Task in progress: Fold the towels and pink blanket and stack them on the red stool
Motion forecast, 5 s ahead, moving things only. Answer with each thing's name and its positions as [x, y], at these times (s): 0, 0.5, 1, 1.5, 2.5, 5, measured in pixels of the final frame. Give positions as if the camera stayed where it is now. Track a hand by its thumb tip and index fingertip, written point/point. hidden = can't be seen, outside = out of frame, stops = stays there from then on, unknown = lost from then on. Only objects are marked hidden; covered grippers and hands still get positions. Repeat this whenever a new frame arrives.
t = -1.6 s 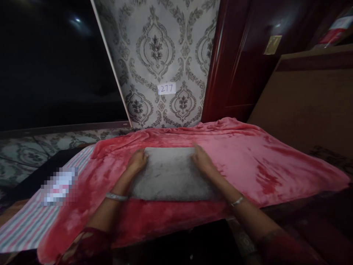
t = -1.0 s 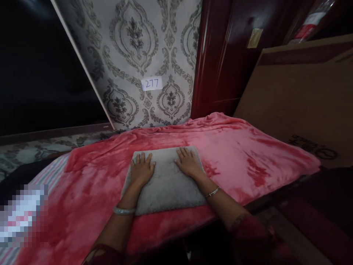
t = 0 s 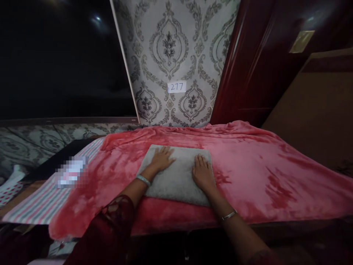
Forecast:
gray folded towel: [178, 174] [173, 173] [176, 172] [177, 171] [174, 172] [180, 184]
left hand: [176, 160]/[174, 151] [188, 155]/[191, 147] [160, 149]/[158, 144] [195, 194]/[192, 176] [189, 159]/[190, 150] [153, 169]/[153, 169]
right hand: [195, 167]/[196, 157] [201, 168]/[203, 154] [192, 171]/[200, 162] [192, 184]/[193, 172] [190, 168]/[193, 158] [216, 170]/[213, 163]

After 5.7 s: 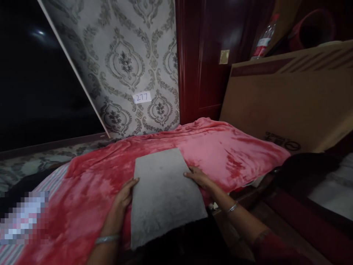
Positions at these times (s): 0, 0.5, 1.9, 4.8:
gray folded towel: [164, 191] [169, 175] outside hidden
right hand: [183, 171]/[180, 165] [198, 168]/[196, 149] unknown

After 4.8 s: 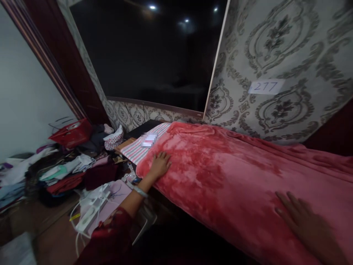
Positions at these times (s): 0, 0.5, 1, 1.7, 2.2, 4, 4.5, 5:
pink fleece blanket: [248, 180] [237, 176] [237, 181] [241, 182] [241, 182] hidden [243, 169] [240, 174]
left hand: [170, 162]/[170, 155] [145, 162]/[140, 166] [140, 162]/[137, 165] [169, 144]/[170, 145] [182, 133]/[181, 132] unknown

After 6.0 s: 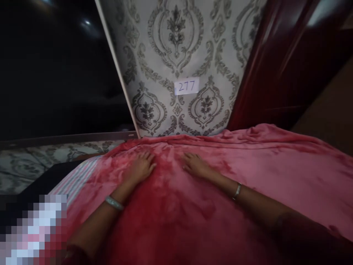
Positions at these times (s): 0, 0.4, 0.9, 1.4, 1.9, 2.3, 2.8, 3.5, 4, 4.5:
pink fleece blanket: [199, 195] [199, 195] [199, 195] [199, 195] [199, 195] [216, 179] [218, 178] [225, 170] [228, 170] [228, 169]
left hand: [154, 163]/[154, 156] [173, 175]/[174, 163] [185, 181]/[181, 167] [201, 166]/[198, 162] [218, 161]/[215, 152] [220, 161]/[216, 152] [217, 160]/[214, 151] stops
right hand: [183, 166]/[179, 156] [211, 170]/[209, 159] [247, 172]/[241, 162] [288, 169]/[282, 163] [242, 135]/[241, 127] [239, 128]/[235, 124] [236, 132]/[231, 126] [280, 120]/[280, 118] [268, 133]/[266, 131] [295, 133]/[300, 125]

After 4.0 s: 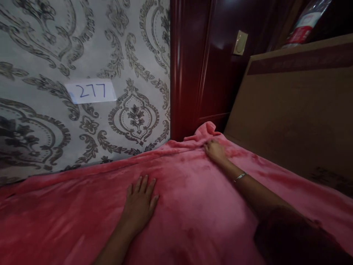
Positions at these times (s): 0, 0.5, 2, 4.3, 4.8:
left hand: [155, 194]/[154, 180] [154, 194]/[153, 179] [154, 194]/[154, 179] outside outside
right hand: [205, 145]/[205, 142] [224, 142]/[226, 135] [211, 152]/[213, 147] unknown

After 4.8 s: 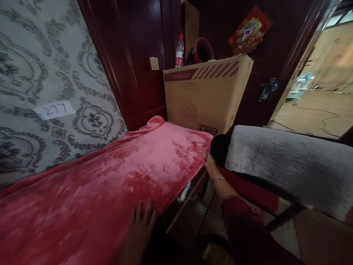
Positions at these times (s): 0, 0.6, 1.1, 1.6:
pink fleece blanket: hidden [101, 200] [92, 213] [90, 219]
left hand: [144, 227]/[156, 210] [119, 262]/[136, 235] outside/[134, 244] outside/[120, 251]

